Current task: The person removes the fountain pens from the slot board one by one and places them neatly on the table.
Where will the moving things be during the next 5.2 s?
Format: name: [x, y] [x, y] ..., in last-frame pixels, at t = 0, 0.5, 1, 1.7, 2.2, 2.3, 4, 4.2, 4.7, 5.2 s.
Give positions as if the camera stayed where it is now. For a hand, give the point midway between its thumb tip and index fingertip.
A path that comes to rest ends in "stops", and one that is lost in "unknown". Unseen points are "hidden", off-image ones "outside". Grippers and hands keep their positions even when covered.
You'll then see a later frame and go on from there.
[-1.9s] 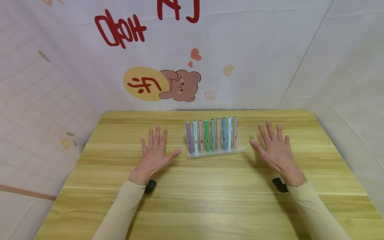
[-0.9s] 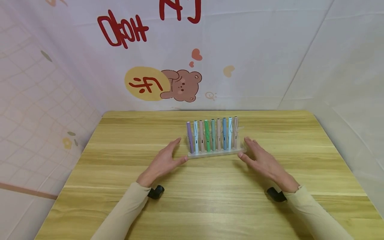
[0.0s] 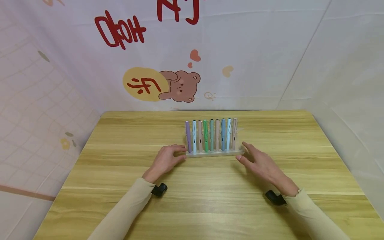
beige fountain pen: [235, 134] [235, 134] [235, 134] [234, 134] [234, 133] [235, 132] [258, 135] [259, 137] [260, 141] [258, 143]
right hand: [242, 150] [243, 141] [240, 138] [235, 138] [235, 137] [236, 136] [259, 139] [260, 140] [261, 144] [260, 146]

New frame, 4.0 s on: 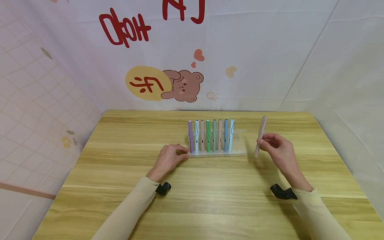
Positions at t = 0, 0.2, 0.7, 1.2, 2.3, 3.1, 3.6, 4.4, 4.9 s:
beige fountain pen: [261, 137] [262, 139] [263, 143] [261, 145] [257, 148] stops
right hand: [261, 140] [263, 142] [263, 145] [262, 147] [258, 149] [257, 150] [261, 147] [253, 143] [242, 142]

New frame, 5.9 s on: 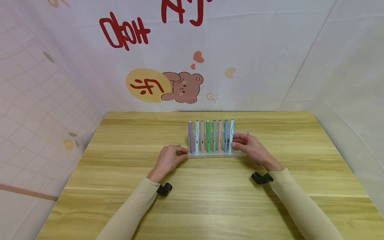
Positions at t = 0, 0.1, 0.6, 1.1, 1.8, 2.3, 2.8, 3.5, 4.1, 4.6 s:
light blue fountain pen: [232, 136] [232, 136] [232, 135] [235, 132] [245, 129] [257, 129] [264, 131] [267, 136] [266, 140] [264, 145]
right hand: [232, 141] [232, 141] [231, 142] [234, 137] [243, 134] [255, 134] [264, 137] [268, 141] [267, 144] [266, 148]

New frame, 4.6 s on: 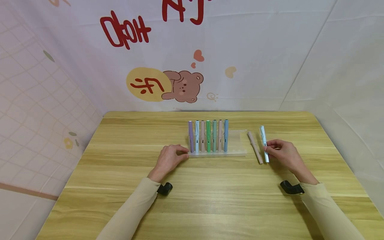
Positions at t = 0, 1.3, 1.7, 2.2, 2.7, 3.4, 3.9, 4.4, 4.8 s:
light blue fountain pen: [265, 144] [260, 147] [260, 147] [259, 146] [259, 146] [257, 147] [259, 139] stops
right hand: [266, 147] [262, 150] [261, 150] [262, 150] [262, 149] [263, 148] [269, 142] [262, 140] [253, 140]

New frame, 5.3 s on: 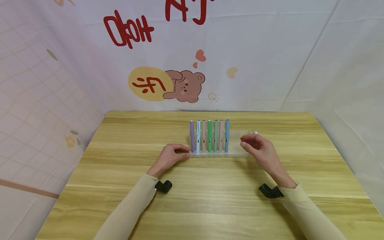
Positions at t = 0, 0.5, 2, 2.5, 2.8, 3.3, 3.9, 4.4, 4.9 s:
steel blue fountain pen: [227, 136] [227, 136] [227, 135] [229, 133] [230, 133] [233, 132] [245, 130] [254, 130] [264, 131]
right hand: [243, 142] [235, 141] [229, 140] [230, 138] [231, 137] [234, 136] [246, 134] [255, 134] [265, 135]

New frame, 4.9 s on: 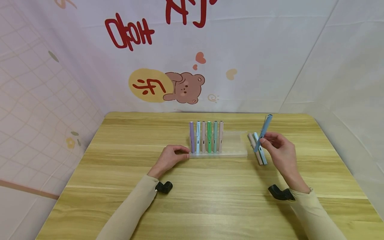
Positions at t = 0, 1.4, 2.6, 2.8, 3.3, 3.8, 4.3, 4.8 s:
steel blue fountain pen: [263, 133] [274, 139] [268, 145] [267, 146] stops
right hand: [264, 138] [277, 143] [271, 146] [269, 147] stops

